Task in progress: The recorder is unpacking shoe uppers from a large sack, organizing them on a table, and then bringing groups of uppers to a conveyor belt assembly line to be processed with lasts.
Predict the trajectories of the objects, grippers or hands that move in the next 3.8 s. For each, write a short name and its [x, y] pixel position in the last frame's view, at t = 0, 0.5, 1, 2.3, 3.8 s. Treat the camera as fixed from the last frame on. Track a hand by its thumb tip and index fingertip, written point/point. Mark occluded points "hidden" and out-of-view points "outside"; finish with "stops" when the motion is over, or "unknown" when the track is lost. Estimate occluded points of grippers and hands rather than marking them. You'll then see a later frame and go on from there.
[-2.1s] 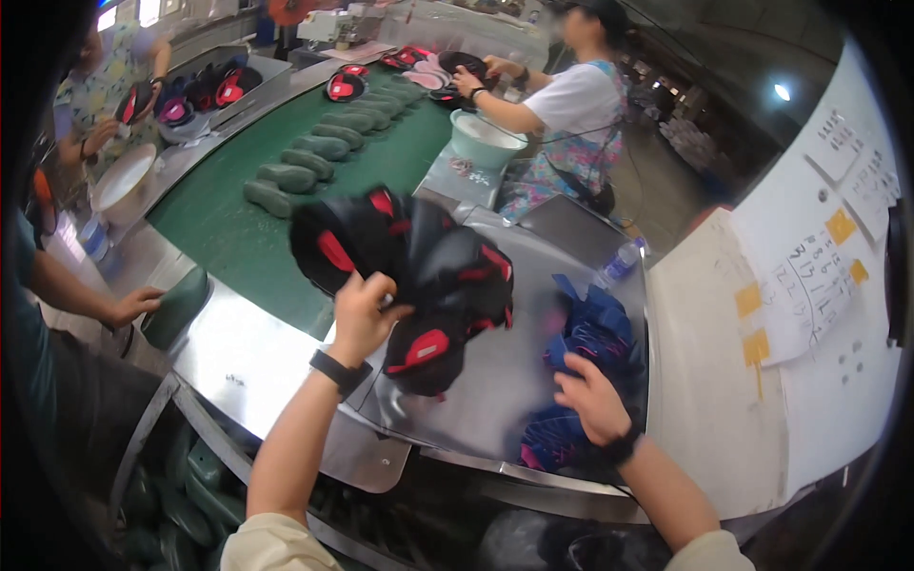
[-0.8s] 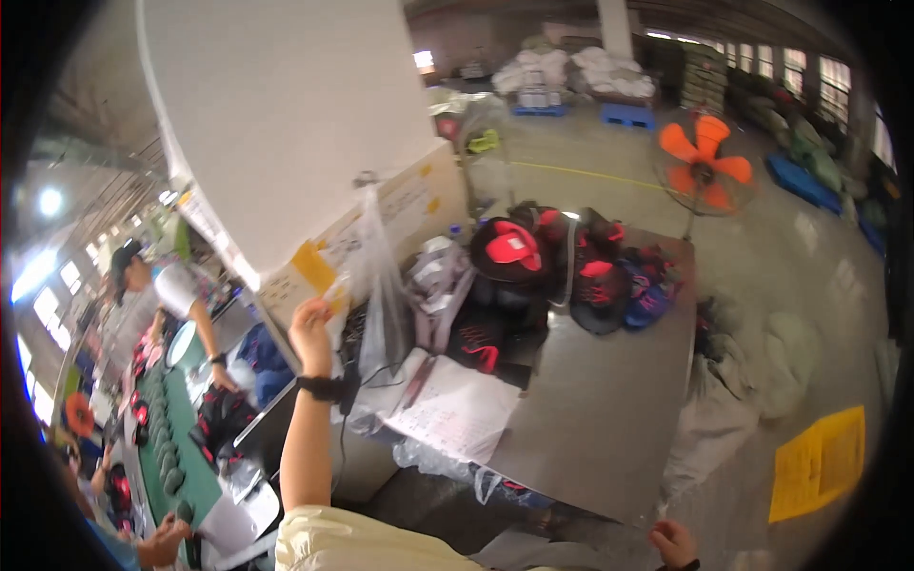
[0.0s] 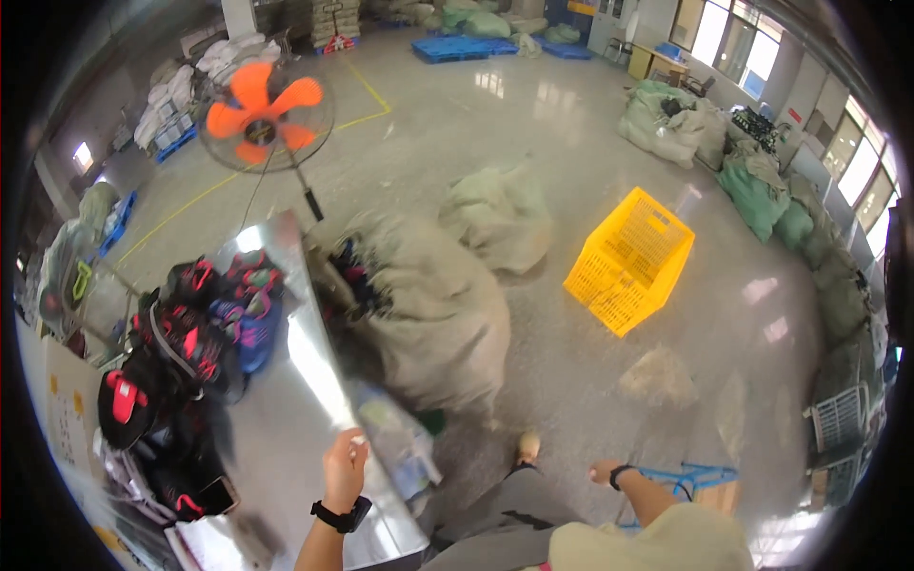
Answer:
pale green woven sack: [497, 217] [497, 217] [497, 217] [486, 199] [500, 192]
left hand: [363, 445]/[361, 436] [395, 395]/[391, 386] [493, 244]/[493, 248] [491, 220]/[485, 228] [509, 223]/[503, 223]
right hand: [593, 475]/[592, 474] [635, 354]/[634, 357] [600, 248]/[597, 252] [563, 185]/[559, 186] [558, 157]/[555, 158]

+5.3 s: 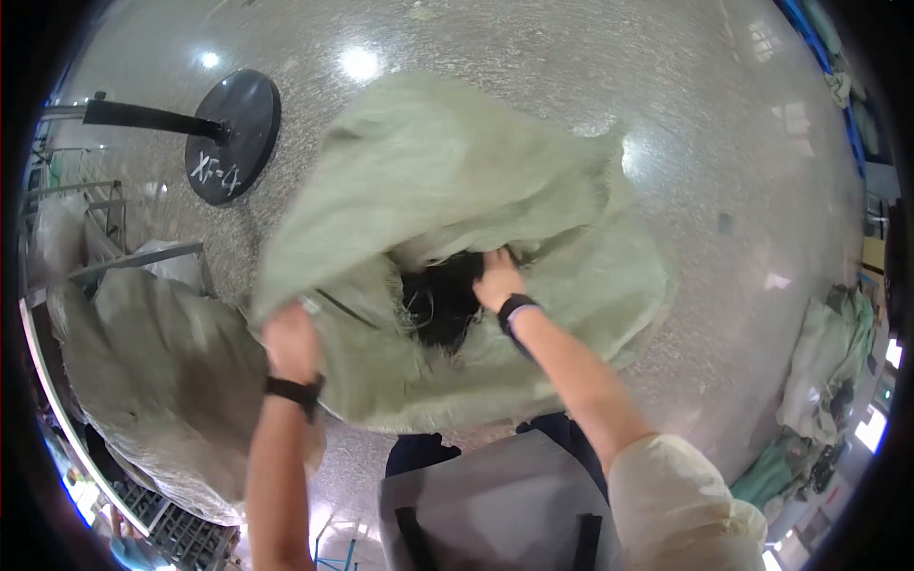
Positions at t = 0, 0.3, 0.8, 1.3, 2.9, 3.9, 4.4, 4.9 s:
pale green woven sack: [457, 243] [456, 254] [497, 356] [496, 423] [402, 443] [402, 443] [402, 443] hidden
bundle of black and red shoe uppers: [443, 297] [437, 258] [606, 503] hidden hidden hidden hidden hidden
small white paper slip: hidden [256, 368] [326, 405] [227, 550] hidden outside outside hidden
left hand: [304, 322]/[304, 319] [308, 340]/[308, 284] [435, 418]/[452, 378] [368, 551]/[342, 532] unknown
right hand: [477, 279]/[488, 249] [462, 236]/[469, 219] [658, 490]/[652, 447] unknown

